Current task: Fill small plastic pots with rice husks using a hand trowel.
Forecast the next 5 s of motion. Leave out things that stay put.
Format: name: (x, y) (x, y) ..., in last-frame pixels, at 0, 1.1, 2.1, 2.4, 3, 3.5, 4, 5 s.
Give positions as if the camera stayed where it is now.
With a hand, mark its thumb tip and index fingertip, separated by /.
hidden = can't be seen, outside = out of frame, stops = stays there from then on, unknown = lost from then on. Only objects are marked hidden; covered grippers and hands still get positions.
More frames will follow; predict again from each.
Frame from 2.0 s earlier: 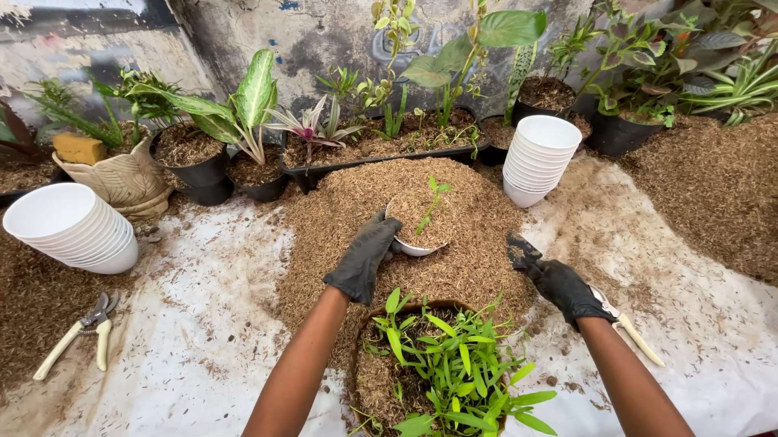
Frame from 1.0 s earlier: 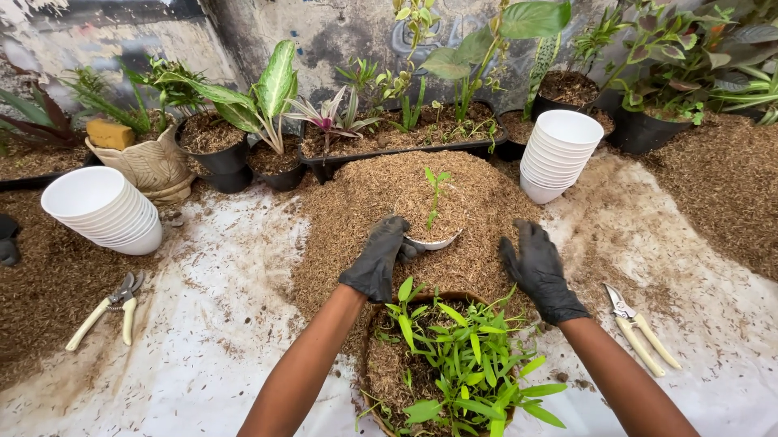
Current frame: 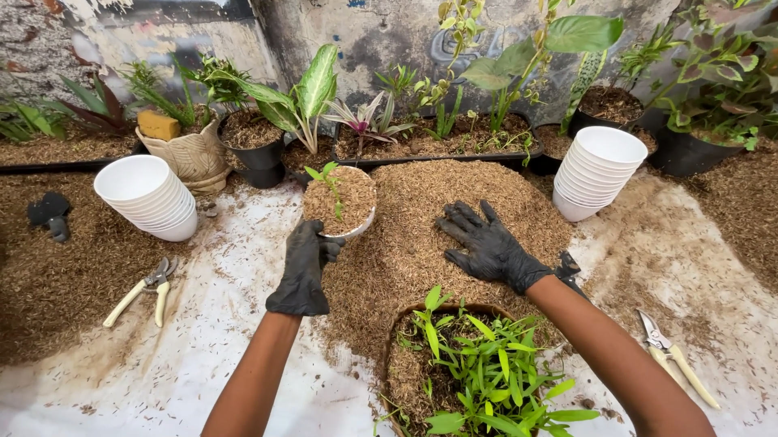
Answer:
small white pot with seedling: (339, 204) (252, 219) (254, 199) (256, 197) (257, 193) stops
left hand: (320, 223)/(323, 223) (248, 237)/(250, 237) (261, 204)/(252, 207) (260, 198)/(247, 204) (262, 190)/(248, 201) (260, 197)/(242, 204) (252, 206)/(237, 209) (318, 203)/(328, 205)

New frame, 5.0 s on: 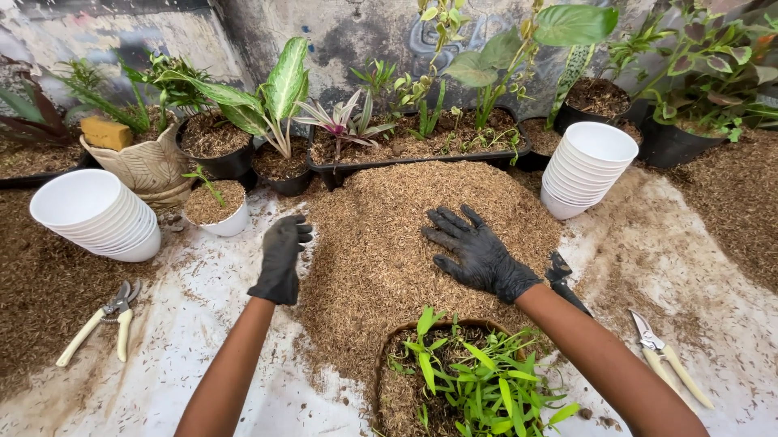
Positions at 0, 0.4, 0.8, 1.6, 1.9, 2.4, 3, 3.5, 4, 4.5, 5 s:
left hand: (290, 216)/(302, 217) (429, 258)/(400, 206) (441, 244)/(432, 201) (413, 223)/(415, 227) (419, 239)/(425, 238) (417, 235)/(419, 232) (417, 239)/(424, 236) (431, 245)/(427, 201) (433, 236)/(423, 199) (448, 247)/(431, 204) (444, 232)/(437, 194)
right hand: (431, 261)/(420, 232) (432, 252)/(427, 214) (433, 247)/(430, 211) (453, 235)/(460, 237) (448, 241)/(448, 236) (461, 230)/(459, 223) (449, 245)/(442, 239) (441, 241)/(444, 206) (436, 261)/(426, 231) (441, 224)/(447, 188) (455, 255)/(446, 227)

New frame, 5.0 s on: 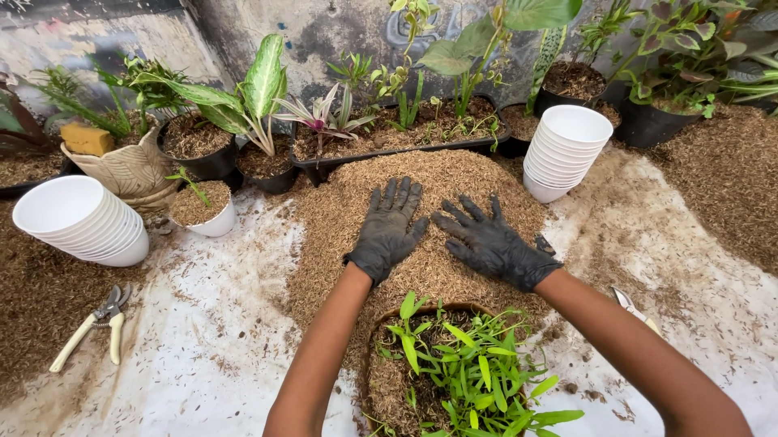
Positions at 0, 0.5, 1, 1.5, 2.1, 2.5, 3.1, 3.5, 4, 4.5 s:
black hand trowel: (543, 246) (543, 246) (543, 246) (543, 246) (543, 246) (543, 246) (543, 246) (541, 248) (544, 249) (559, 237)
small white plastic pot: (575, 129) (575, 128) (575, 127) (571, 86) (442, 195) (438, 195) stops
left hand: (430, 223)/(421, 186) (428, 229)/(427, 199) (425, 227)/(427, 196) (429, 226)/(426, 191) (421, 224)/(397, 176) (430, 236)/(406, 179) (430, 228)/(405, 177) (429, 230)/(401, 178) (427, 228)/(396, 175) (426, 226)/(404, 177)
right hand: (441, 244)/(431, 217) (569, 148)/(568, 125) (574, 145)/(572, 142) (569, 117)/(578, 115) (459, 207)/(458, 204) (462, 207)/(456, 211) (467, 217)/(461, 189) (535, 260)/(545, 260) (543, 259)/(555, 278) (568, 262)/(574, 266)

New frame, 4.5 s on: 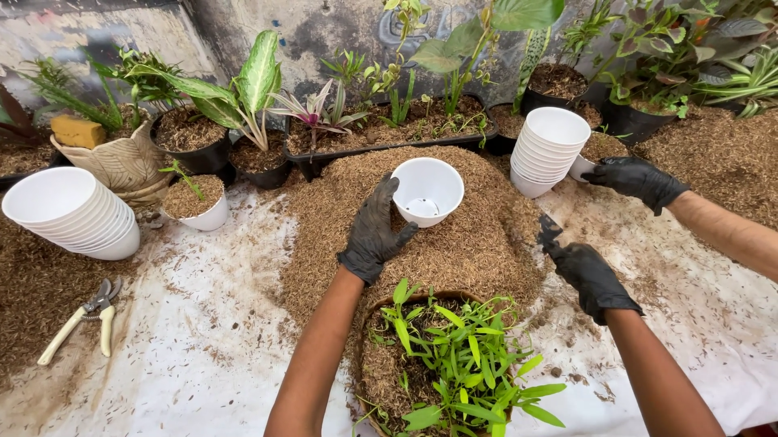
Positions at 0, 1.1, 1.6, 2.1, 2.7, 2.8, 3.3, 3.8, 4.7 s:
black hand trowel: (546, 235) (464, 159) (388, 162) (284, 187) (259, 257) (251, 269) (276, 275) (286, 245) (387, 172)
small white plastic pot: (427, 191) (428, 186) (428, 186) (423, 188) (412, 192) (412, 192) (407, 193) (410, 193) (414, 194)
left hand: (417, 224)/(396, 177) (371, 191)/(350, 163) (414, 182)/(425, 189) (288, 210)/(300, 223) (260, 276)/(263, 288) (256, 290)/(255, 305) (284, 291)/(293, 307) (283, 257)/(296, 275) (379, 195)/(372, 215)
right hand: (555, 261)/(560, 264) (472, 188)/(477, 195) (406, 215)/(405, 194) (424, 219)/(451, 158) (399, 229)/(445, 166) (401, 230)/(446, 167) stops

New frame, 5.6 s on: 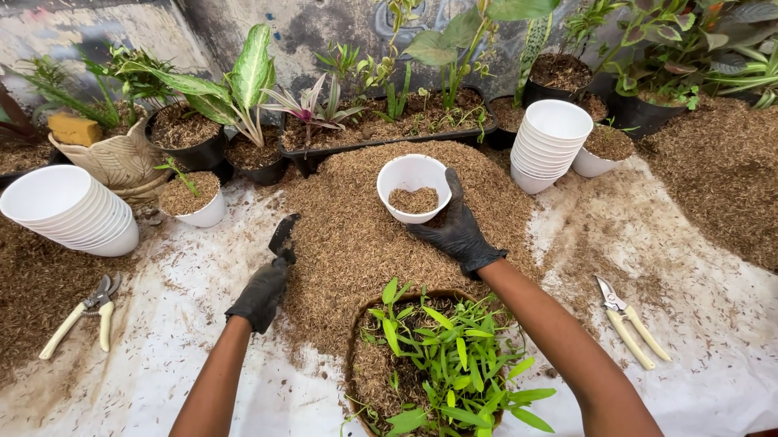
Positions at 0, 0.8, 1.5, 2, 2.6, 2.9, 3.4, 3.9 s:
black hand trowel: (283, 242) (299, 226) (357, 176) (388, 165) (272, 214) (259, 254) (296, 239) (329, 189)
left hand: (295, 280)/(285, 267) (295, 237)/(302, 259) (347, 195)/(357, 217) (377, 193)/(370, 209) (267, 237)/(271, 254) (259, 268)/(253, 284) (294, 253)/(306, 261) (320, 204)/(333, 226)

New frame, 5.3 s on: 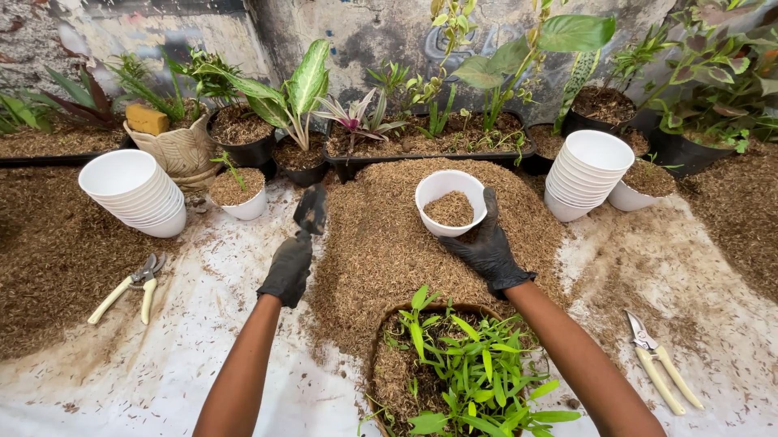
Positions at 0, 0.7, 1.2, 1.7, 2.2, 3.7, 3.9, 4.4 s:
black hand trowel: (310, 217) (325, 225) (347, 201) (416, 185) (436, 162) (454, 166) (460, 155) (458, 160)
left hand: (321, 236)/(314, 247) (324, 231)/(335, 244) (341, 213)/(348, 230) (404, 202)/(408, 225) (416, 189)/(422, 207) (486, 194)/(468, 193) (476, 188)/(461, 195) (467, 187)/(465, 174)

